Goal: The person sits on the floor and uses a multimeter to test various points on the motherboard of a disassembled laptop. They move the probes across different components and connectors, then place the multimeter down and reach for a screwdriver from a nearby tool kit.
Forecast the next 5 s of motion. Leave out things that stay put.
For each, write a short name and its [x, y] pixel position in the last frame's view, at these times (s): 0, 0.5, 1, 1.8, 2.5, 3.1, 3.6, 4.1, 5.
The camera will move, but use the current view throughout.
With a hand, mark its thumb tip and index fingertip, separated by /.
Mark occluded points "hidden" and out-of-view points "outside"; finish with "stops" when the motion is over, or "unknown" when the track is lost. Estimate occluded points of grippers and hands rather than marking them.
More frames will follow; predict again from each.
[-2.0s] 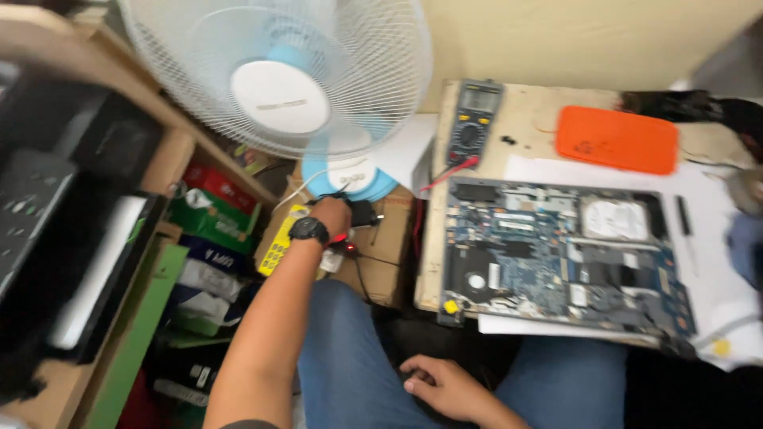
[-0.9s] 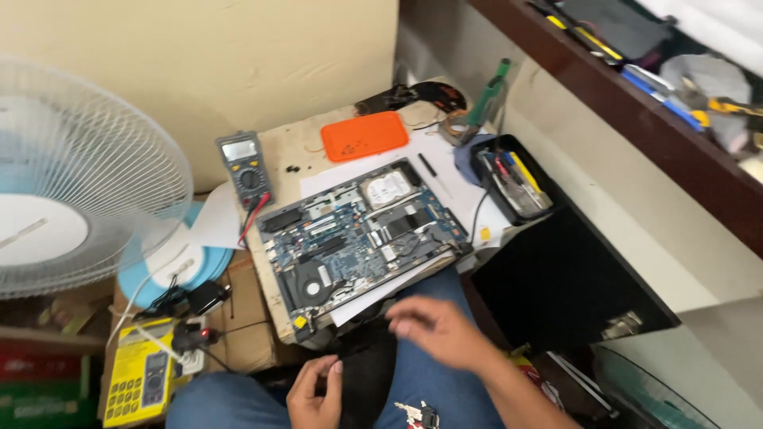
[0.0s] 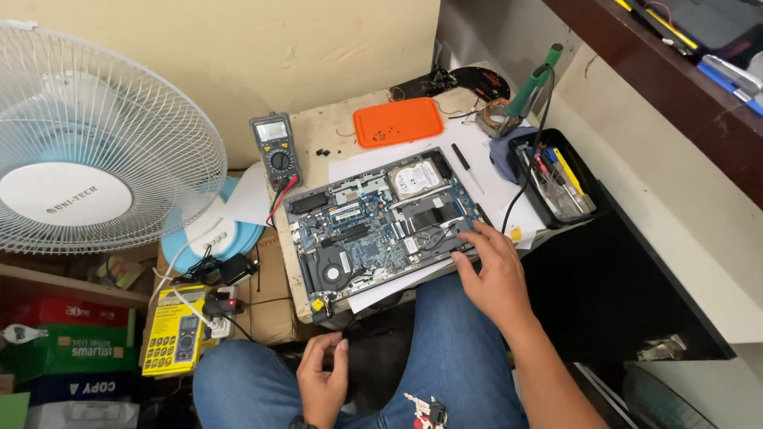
thin silver metal tool: hidden hidden hidden hidden hidden hidden hidden [536, 168] [555, 154]
left hand: [342, 343]/[343, 337] [346, 343]/[347, 338] [346, 344]/[349, 340] [346, 343]/[349, 341] [346, 342]/[350, 341] [346, 342]/[351, 342] [390, 348]/[394, 349] [506, 368]/[501, 369] [487, 373]/[488, 373]
right hand: [457, 256]/[459, 236] [457, 258]/[459, 242] [456, 260]/[458, 245] [406, 297]/[401, 271] [405, 296]/[401, 267] [494, 254]/[486, 246] [615, 223]/[605, 213] [544, 166]/[539, 164] [556, 150]/[556, 152]

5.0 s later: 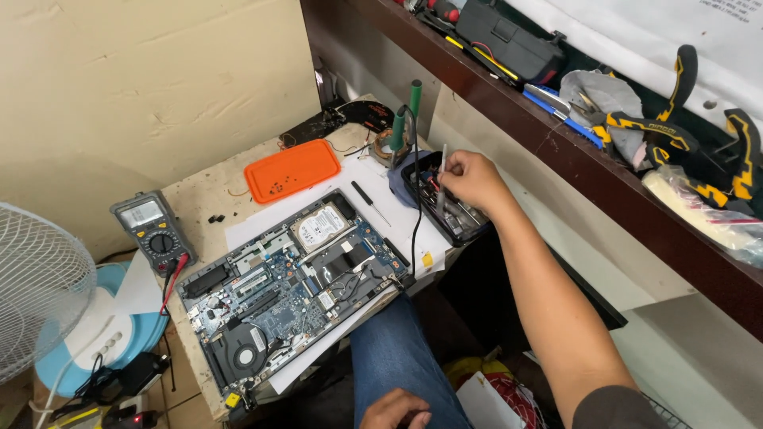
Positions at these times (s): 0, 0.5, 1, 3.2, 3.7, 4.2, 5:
right hand: [442, 175]/[443, 177] [444, 169]/[446, 166] [446, 167]/[447, 164] [434, 195]/[443, 192] [432, 196]/[436, 201] [433, 194]/[434, 200] [433, 189]/[441, 200]

